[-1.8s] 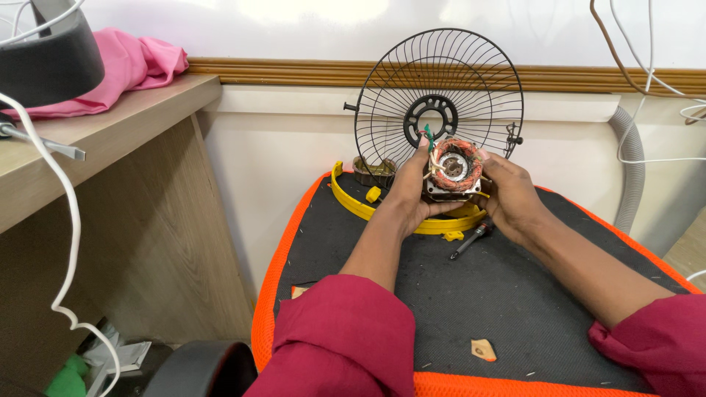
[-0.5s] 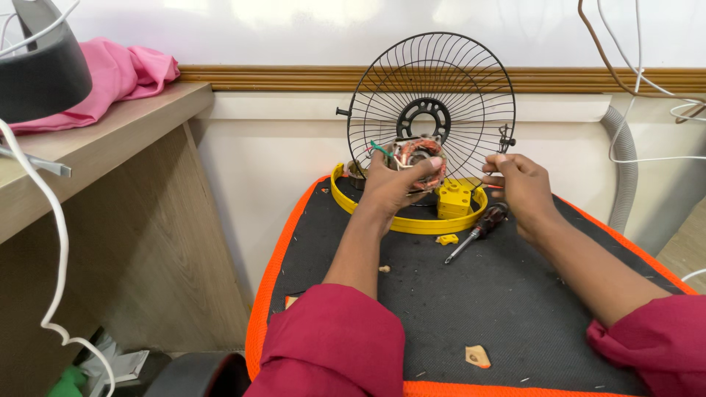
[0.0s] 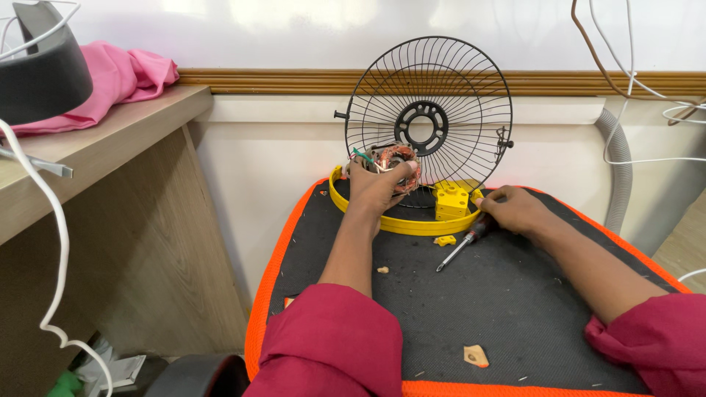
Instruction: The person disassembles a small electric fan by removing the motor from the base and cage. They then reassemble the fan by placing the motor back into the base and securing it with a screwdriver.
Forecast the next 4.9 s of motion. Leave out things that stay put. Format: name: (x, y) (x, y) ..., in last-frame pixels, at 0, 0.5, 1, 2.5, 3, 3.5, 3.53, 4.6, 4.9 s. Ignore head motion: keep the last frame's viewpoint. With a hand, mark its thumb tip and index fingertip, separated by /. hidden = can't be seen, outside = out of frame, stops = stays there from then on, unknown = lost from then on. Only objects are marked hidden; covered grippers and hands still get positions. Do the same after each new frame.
metal fan motor with copper windings: (394, 168) (384, 158) (382, 155) (424, 178) (447, 177) (445, 160) (443, 163) (421, 190) (417, 191)
screwdriver with black and red handle: (469, 238) (474, 194) (494, 204) (515, 232) (509, 244) (496, 232) (495, 233) (513, 241) (509, 242)
left hand: (417, 168)/(373, 157) (408, 157)/(369, 146) (397, 148)/(371, 147) (441, 169)/(432, 164) (450, 183)/(424, 163) (413, 136)/(434, 154) (425, 144)/(435, 155) (437, 222)/(408, 173) (426, 219)/(403, 171)
right hand: (479, 201)/(489, 206) (519, 173)/(516, 180) (537, 182)/(527, 180) (473, 156)/(467, 171) (460, 171)/(460, 180) (454, 169)/(461, 147) (451, 175)/(459, 148) (433, 200)/(431, 179) (426, 205)/(425, 182)

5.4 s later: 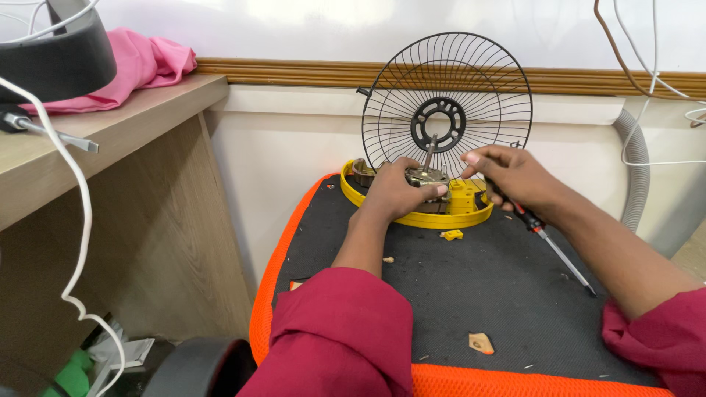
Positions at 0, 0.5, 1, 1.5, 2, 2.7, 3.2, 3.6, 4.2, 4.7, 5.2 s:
metal fan motor with copper windings: (427, 185) (423, 187) (417, 188) (420, 190) (422, 192) (420, 195) (420, 187) (394, 180) (401, 185) stops
screwdriver with black and red handle: (537, 228) (524, 181) (511, 157) (508, 101) (498, 102) (517, 142) (513, 152) (514, 156) (512, 159) (528, 203) (493, 220)
left hand: (445, 194)/(413, 167) (442, 194)/(410, 170) (433, 198)/(399, 169) (427, 159)/(391, 120) (437, 164)/(427, 165) (452, 186)/(409, 157) (430, 215)/(407, 169) (390, 198)/(387, 154) (412, 181)/(382, 171) (416, 174)/(377, 160) (414, 173)/(369, 156)
right hand: (469, 157)/(469, 169) (532, 104)/(532, 99) (520, 138)/(551, 88) (513, 92)/(575, 41) (504, 91)/(563, 44) (529, 130)/(587, 96) (528, 138)/(580, 113) (531, 141)/(580, 118) (528, 145)/(577, 121) (507, 147)/(507, 151) (441, 181)/(448, 180)

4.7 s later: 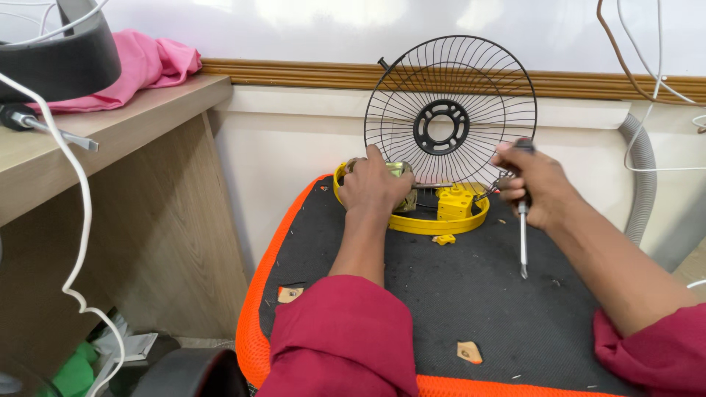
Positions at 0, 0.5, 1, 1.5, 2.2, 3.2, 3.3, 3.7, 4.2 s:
metal fan motor with copper windings: (398, 185) (399, 190) (408, 182) (415, 180) (402, 181) (405, 188) (405, 188) (408, 187) (416, 188)
screwdriver with black and red handle: (523, 206) (487, 222) (493, 223) (494, 223) (511, 220) (451, 195) (451, 195) (464, 190) (497, 222)
left hand: (411, 176)/(374, 161) (409, 175)/(366, 156) (419, 196)/(383, 138) (417, 203)/(394, 145) (405, 206)/(379, 161) (410, 185)/(382, 173) (411, 187)/(382, 172) (414, 197)/(394, 162) (418, 185)/(406, 163)
right hand: (503, 150)/(503, 154) (435, 182)/(443, 182) (438, 198)/(442, 180) (436, 204)/(440, 187) (457, 207)/(472, 191) (436, 205)/(438, 186) (434, 208)/(438, 190) (426, 195)/(435, 188) (422, 209)/(430, 178)

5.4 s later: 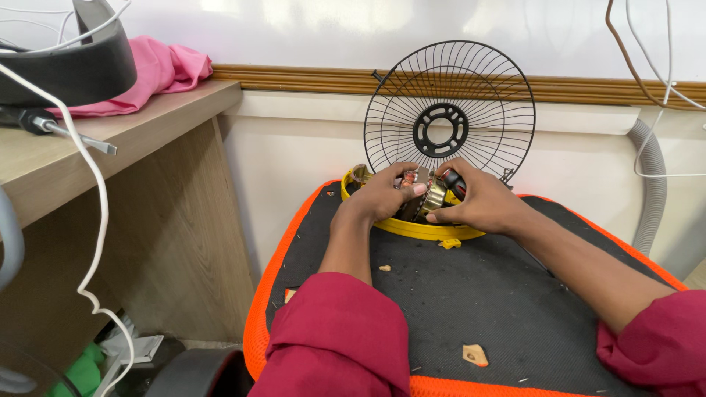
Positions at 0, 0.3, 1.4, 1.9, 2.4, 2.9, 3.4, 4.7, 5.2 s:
metal fan motor with copper windings: (422, 193) (426, 197) (423, 192) (427, 192) (421, 172) (419, 190) (423, 191) (427, 191) (430, 192)
screwdriver with black and red handle: (496, 224) (498, 226) (495, 220) (497, 220) (497, 198) (494, 219) (502, 219) (505, 221) (466, 195)
left hand: (424, 187)/(417, 167) (430, 186)/(419, 168) (422, 192)/(420, 172) (428, 189)/(421, 171) (417, 158)/(411, 150) (421, 176)/(411, 166) (420, 173)/(412, 166) (434, 188)/(422, 169) (439, 208)/(426, 165)
right hand: (428, 219)/(441, 177) (427, 211)/(446, 179) (428, 211)/(444, 177) (429, 213)/(446, 178) (430, 191)/(433, 150) (430, 205)/(432, 171) (436, 199)/(439, 174) (436, 211)/(439, 174) (440, 225)/(441, 175)

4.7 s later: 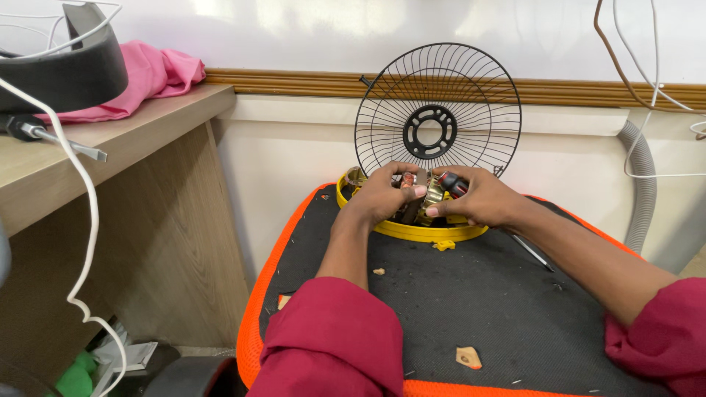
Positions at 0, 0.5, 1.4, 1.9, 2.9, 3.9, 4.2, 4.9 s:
metal fan motor with copper windings: (420, 194) (423, 195) (413, 190) (397, 188) stops
screwdriver with black and red handle: (498, 223) (459, 197) (511, 193) (500, 181) (482, 176) (481, 172) stops
left hand: (427, 191)/(415, 172) (432, 210)/(419, 168) (434, 211)/(417, 169) (410, 198)/(409, 171) (417, 186)/(415, 174) stops
right hand: (429, 214)/(432, 177) (433, 227)/(433, 178) (470, 156)/(477, 132) (527, 142)/(545, 130) (508, 171)/(542, 168) (507, 169)/(536, 162) (499, 157)/(536, 145) (499, 164)/(533, 153)

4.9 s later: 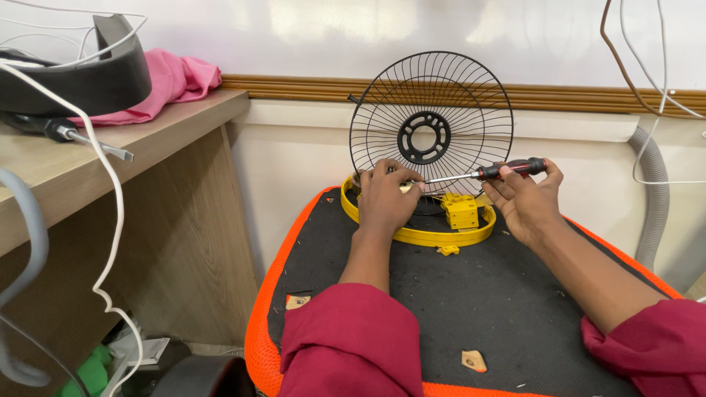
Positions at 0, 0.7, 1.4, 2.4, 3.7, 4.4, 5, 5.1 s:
left hand: (423, 189)/(422, 182) (424, 193)/(424, 185) (417, 177)/(418, 172) (423, 169)/(424, 184) (411, 161)/(405, 166) (405, 173)/(407, 171) stops
right hand: (503, 171)/(538, 160) (507, 171)/(543, 162) (507, 176)/(547, 165) (505, 174)/(544, 164) (501, 178)/(541, 169) (499, 181)/(532, 180) (503, 181)/(541, 174) (505, 181)/(543, 177)

